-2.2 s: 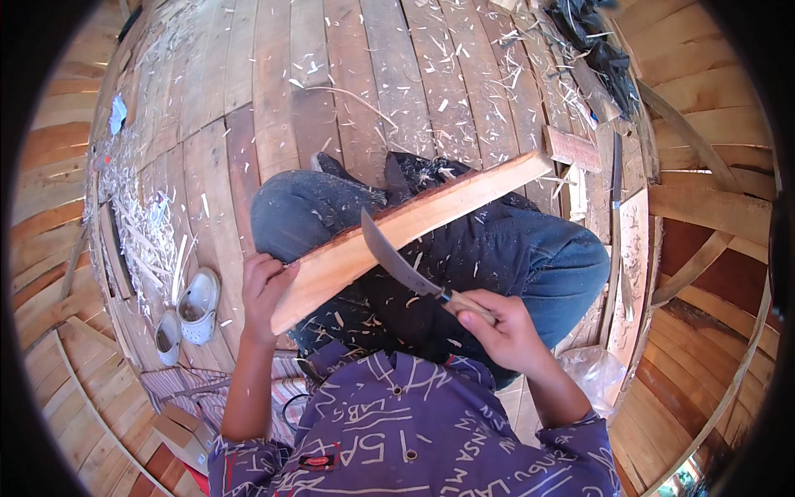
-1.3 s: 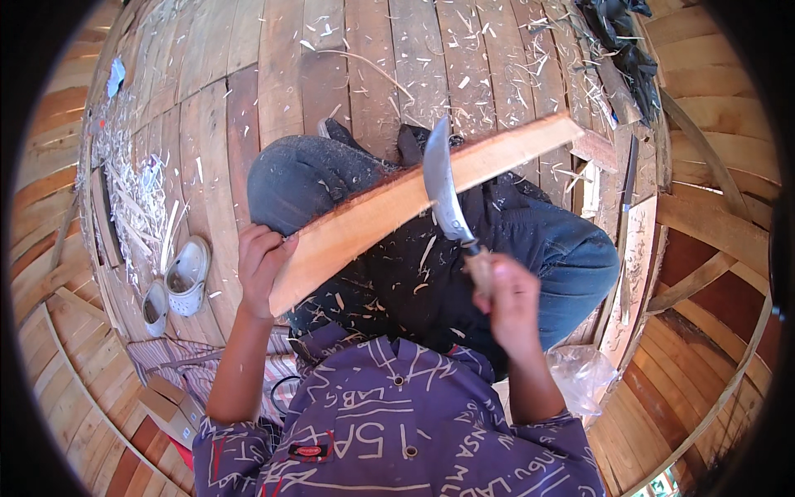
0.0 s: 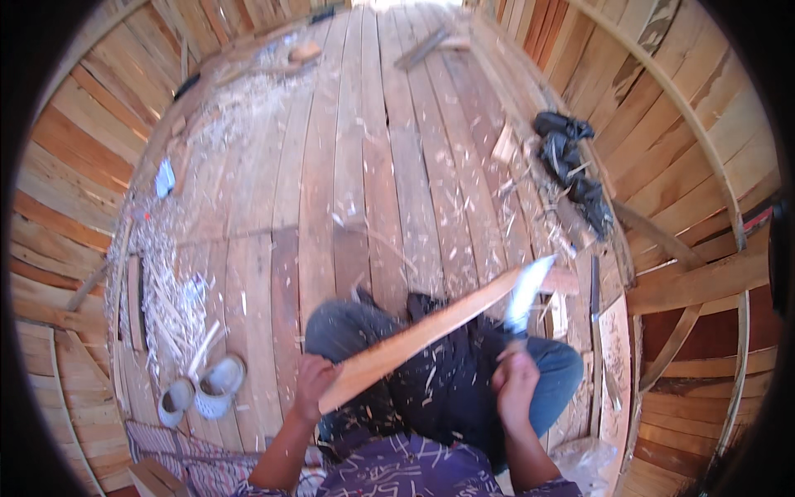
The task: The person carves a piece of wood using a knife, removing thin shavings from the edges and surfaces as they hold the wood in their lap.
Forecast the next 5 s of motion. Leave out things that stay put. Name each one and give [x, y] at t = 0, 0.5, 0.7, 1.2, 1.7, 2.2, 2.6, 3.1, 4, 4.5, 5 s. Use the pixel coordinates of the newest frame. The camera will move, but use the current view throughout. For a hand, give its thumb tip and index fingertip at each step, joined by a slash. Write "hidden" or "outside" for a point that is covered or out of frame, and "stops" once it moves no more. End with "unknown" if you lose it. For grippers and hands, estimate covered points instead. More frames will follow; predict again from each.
tapered wooden plank: [425, 333] [411, 323] [411, 324] [409, 325] [406, 331] [411, 333] [411, 342] [406, 337] [410, 329] stops
curved knife with wooden handle: [518, 317] [435, 343] [435, 346] [433, 342] [430, 350] [546, 309] [446, 371] [448, 363] [448, 343] [458, 340] [448, 344]
left hand: [335, 384]/[338, 367] [341, 381]/[339, 363] [342, 380]/[340, 362] [337, 417]/[329, 384] [326, 402]/[325, 375] [321, 392]/[322, 372] [323, 396]/[320, 384] [328, 396]/[330, 381] [341, 396]/[337, 383] [333, 387]/[334, 378] [336, 390]/[337, 379]
right hand: [504, 362]/[489, 369] [458, 367]/[439, 382] [453, 371]/[438, 384] [430, 382]/[424, 376] [445, 373]/[436, 376] [522, 348]/[525, 341] [489, 376]/[478, 375] [471, 383]/[455, 392] [473, 365]/[458, 374] [475, 361]/[477, 351] [474, 363]/[455, 374]

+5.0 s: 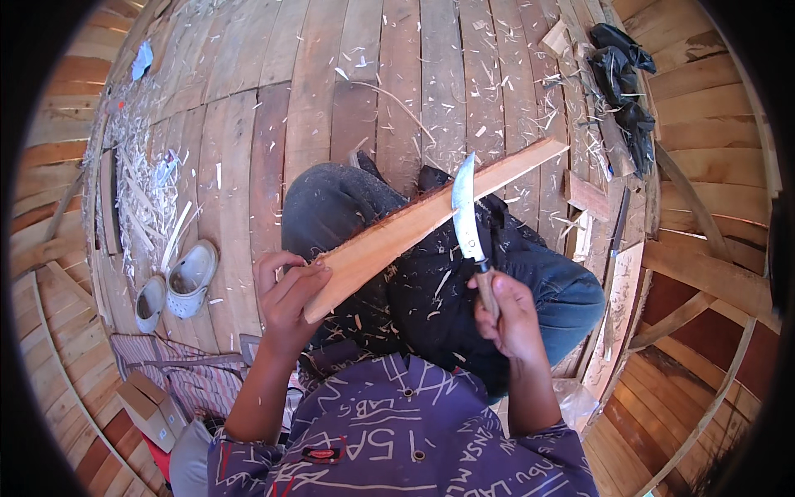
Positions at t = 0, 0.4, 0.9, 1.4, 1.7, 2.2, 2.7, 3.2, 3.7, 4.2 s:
tapered wooden plank: [425, 217] [417, 222] [477, 157] [512, 155] [451, 222] [424, 221] [422, 225] [427, 223] [427, 237] [429, 237]
curved knife with wooden handle: [473, 245] [474, 240] [418, 241] [590, 246] [571, 264] [482, 222] [528, 203] [461, 239] [480, 258] [522, 241]
left hand: [322, 289]/[324, 275] [322, 280]/[323, 267] [447, 179]/[455, 162] [437, 177]/[433, 159] [335, 256]/[321, 248] [322, 267]/[312, 263] [314, 265]/[305, 252] [320, 259]/[310, 249] [330, 268]/[317, 260] [331, 268]/[317, 264]
right hand: [502, 276]/[475, 284] [489, 277]/[496, 266] [425, 304]/[410, 299] [550, 279]/[545, 277] [559, 294]/[549, 292] [501, 254]/[510, 248] [541, 239]/[549, 243] [473, 266]/[482, 262] [516, 288]/[504, 283] [534, 278]/[523, 276]

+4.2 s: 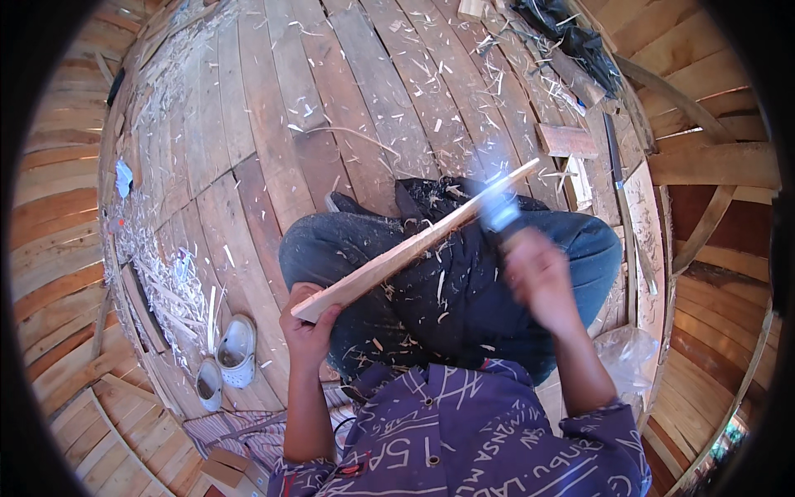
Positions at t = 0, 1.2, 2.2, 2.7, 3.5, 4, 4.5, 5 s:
curved knife with wooden handle: [502, 216] [562, 191] [450, 238] [542, 193] [462, 245] [446, 260] [444, 252] [454, 240]
left hand: [339, 305]/[327, 305] [351, 313]/[339, 307] [358, 312]/[344, 303] unknown
right hand: [526, 247]/[517, 249] [524, 252]/[514, 250] [478, 275]/[470, 258] [524, 242]/[511, 235] [500, 258]/[487, 250] [481, 278]/[472, 284] [478, 269]/[462, 300] [489, 257]/[475, 268]

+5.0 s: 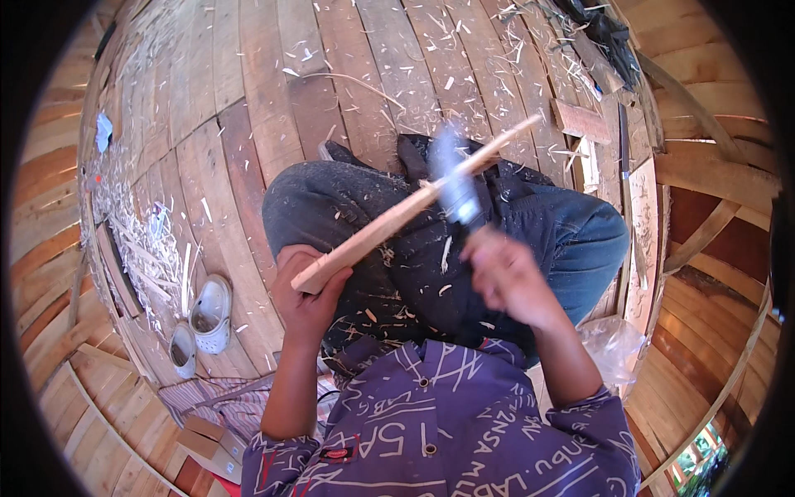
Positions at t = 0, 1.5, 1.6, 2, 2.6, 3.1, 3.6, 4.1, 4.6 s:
tapered wooden plank: [415, 204] [416, 196] [414, 194] [412, 190] [410, 186] [405, 191] [386, 184] [417, 188] [423, 178]
curved knife with wooden handle: [463, 205] [445, 207] [446, 203] [446, 196] [430, 200] [529, 157] [568, 199] [604, 182] [433, 227]
left hand: [350, 271]/[328, 267] [348, 267]/[327, 263] [349, 268]/[328, 263] [346, 264]/[326, 259] [350, 262]/[329, 255] [352, 248]/[334, 234] [309, 273]/[297, 252] [331, 272]/[315, 267] [357, 270]/[338, 270]
right hand: [501, 229]/[484, 239] [485, 235]/[463, 258] [490, 230]/[467, 252] [477, 240]/[482, 228] [462, 238]/[449, 247] [524, 200]/[517, 199] [560, 245]/[553, 234] [599, 216]/[579, 201] [469, 271]/[459, 256]

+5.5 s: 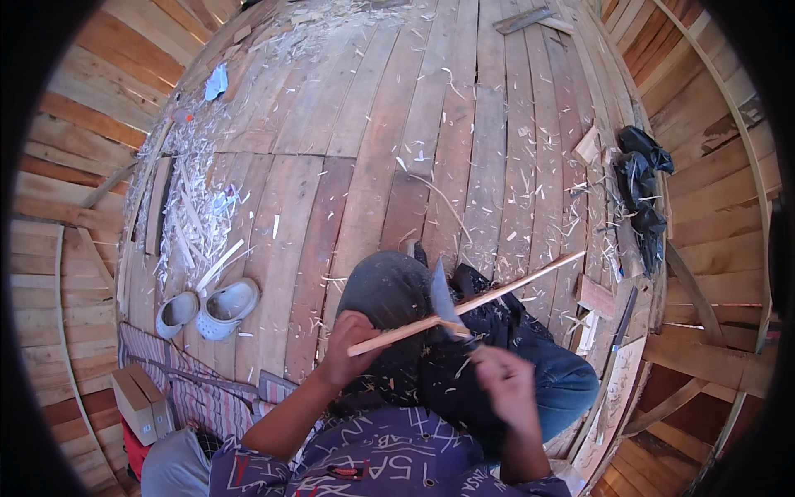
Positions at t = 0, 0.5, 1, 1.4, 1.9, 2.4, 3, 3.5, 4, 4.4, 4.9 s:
tapered wooden plank: [467, 306] [467, 304] [465, 297] [464, 292] [458, 289] stops
curved knife with wooden handle: [456, 328] [453, 326] [557, 303] [483, 303] [443, 314] [482, 297] [491, 296] [465, 303] [443, 320] [481, 303] [434, 316]
right hand: [482, 361]/[473, 358] [468, 357]/[455, 371] [544, 335]/[527, 336] [480, 348]/[472, 348] [446, 354]/[458, 348] [488, 341]/[480, 344] [493, 337]/[475, 346] [479, 341]/[461, 352] [461, 355]/[468, 353] [491, 344]/[477, 351] [457, 356]/[441, 370]

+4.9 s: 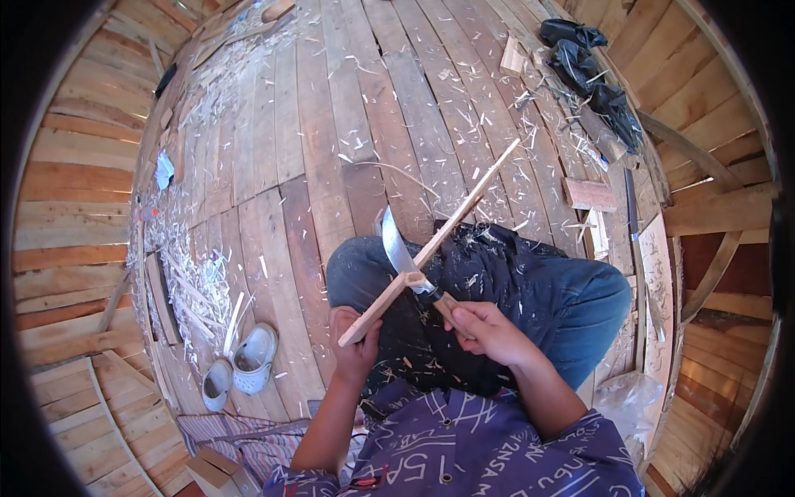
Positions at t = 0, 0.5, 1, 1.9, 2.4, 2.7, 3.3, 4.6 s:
curved knife with wooden handle: [416, 280] [431, 270] [429, 291] [435, 274] [436, 284] [449, 269] [436, 287] [478, 250]
right hand: [455, 309]/[447, 329] [464, 301]/[463, 297] [480, 300]/[472, 319] [463, 302]/[454, 325] [461, 315]/[470, 309] [482, 302]/[471, 324] [469, 308]/[456, 340] [482, 284]/[482, 291]

